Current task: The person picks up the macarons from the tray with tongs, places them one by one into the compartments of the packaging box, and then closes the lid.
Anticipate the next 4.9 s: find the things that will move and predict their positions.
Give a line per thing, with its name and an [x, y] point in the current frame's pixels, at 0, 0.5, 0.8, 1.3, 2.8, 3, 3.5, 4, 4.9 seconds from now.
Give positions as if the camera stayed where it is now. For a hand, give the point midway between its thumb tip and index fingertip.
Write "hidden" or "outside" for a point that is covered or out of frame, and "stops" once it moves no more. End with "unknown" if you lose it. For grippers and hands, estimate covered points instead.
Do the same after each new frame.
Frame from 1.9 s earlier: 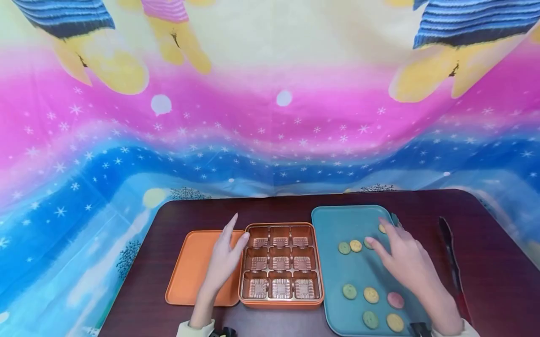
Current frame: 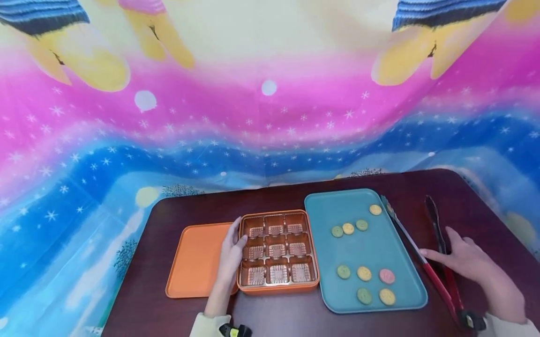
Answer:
metal tongs with red handles: [430, 257] [428, 253] [428, 251] [427, 241] [400, 222] [402, 222] [400, 234] [395, 238] [388, 235]
right hand: [442, 239] [437, 243] [436, 250] [439, 254] [410, 238] [406, 234] [403, 243] stops

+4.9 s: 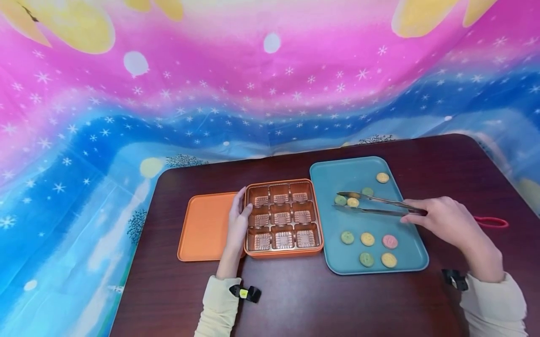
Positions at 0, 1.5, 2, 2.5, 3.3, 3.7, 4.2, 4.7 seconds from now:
metal tongs with red handles: [402, 209] [402, 204] [405, 202] [402, 201] [400, 201] [401, 200] [397, 191] [376, 188]
green macaron: [340, 200] [344, 191] [343, 190] [343, 190] [346, 187] [348, 184] [341, 171] [320, 169]
right hand: [406, 212] [409, 210] [409, 208] [405, 209] [404, 209] [402, 210] [402, 196] [380, 192]

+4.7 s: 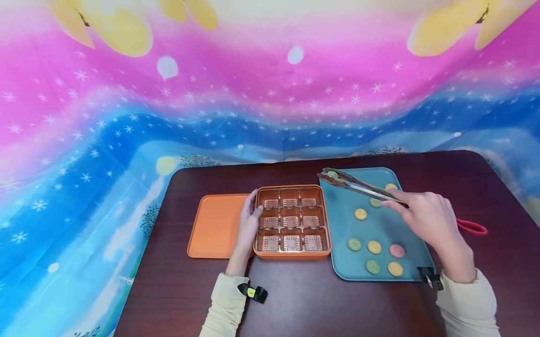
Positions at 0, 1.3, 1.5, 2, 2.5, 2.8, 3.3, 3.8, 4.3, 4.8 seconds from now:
metal tongs with red handles: [386, 196] [355, 206] [355, 206] [353, 206] [358, 203] [373, 194] [400, 192] [410, 188] [416, 193] [419, 196]
green macaron: [332, 175] [310, 192] [309, 193] [308, 194] [309, 203] stops
right hand: [389, 200] [363, 210] [362, 209] [361, 211] [360, 208] [373, 199] [405, 202] [422, 207] [427, 208] [430, 213]

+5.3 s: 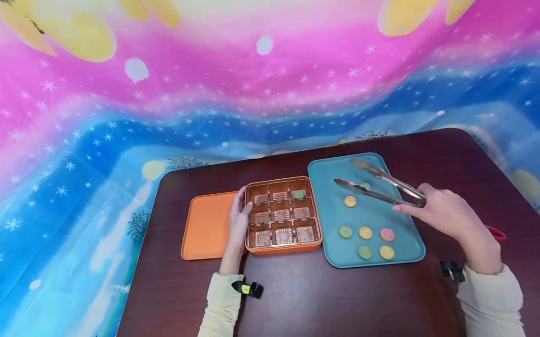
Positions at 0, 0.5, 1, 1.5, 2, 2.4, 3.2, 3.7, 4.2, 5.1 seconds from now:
metal tongs with red handles: [407, 195] [406, 197] [407, 203] [411, 206] [409, 207] [408, 208] [409, 202] [410, 196] [392, 188] [346, 199]
yellow macaron: [350, 201] [350, 201] [350, 201] [350, 201] [350, 201] [350, 202] [370, 201] [369, 192] [350, 182] [310, 200]
right hand: [412, 206] [409, 205] [411, 213] [420, 217] [419, 218] [419, 218] [416, 211] [416, 205] [397, 195] [356, 210]

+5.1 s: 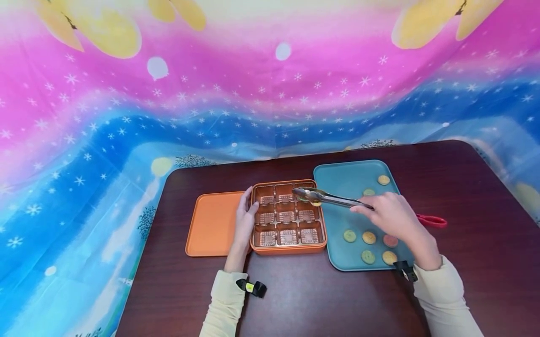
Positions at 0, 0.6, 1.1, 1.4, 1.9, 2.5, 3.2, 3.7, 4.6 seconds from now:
metal tongs with red handles: [352, 203] [344, 207] [342, 209] [346, 200] [366, 191] [404, 181] [412, 194] [419, 191] [427, 190]
yellow macaron: [316, 202] [311, 208] [309, 214] stops
right hand: [361, 214] [355, 220] [352, 219] [351, 209] [370, 203] [411, 196] [421, 207] [425, 199] [432, 199]

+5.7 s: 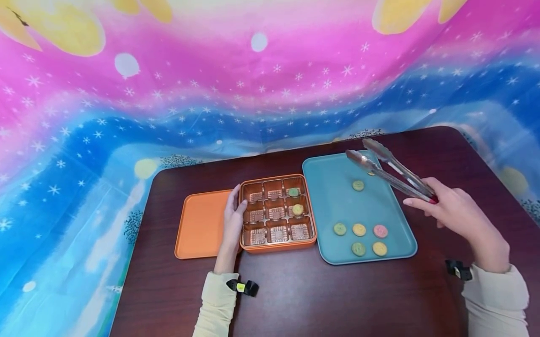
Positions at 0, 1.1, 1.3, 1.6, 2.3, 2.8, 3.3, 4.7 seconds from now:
metal tongs with red handles: [414, 186] [419, 200] [421, 201] [421, 201] [419, 201] [420, 201] [421, 200] [431, 208]
green macaron: [358, 185] [358, 185] [358, 185] [358, 185] [358, 185] [358, 184] [362, 180] [381, 195]
right hand: [416, 195] [427, 209] [428, 210] [428, 212] [427, 211] [428, 211] [428, 210] [444, 216]

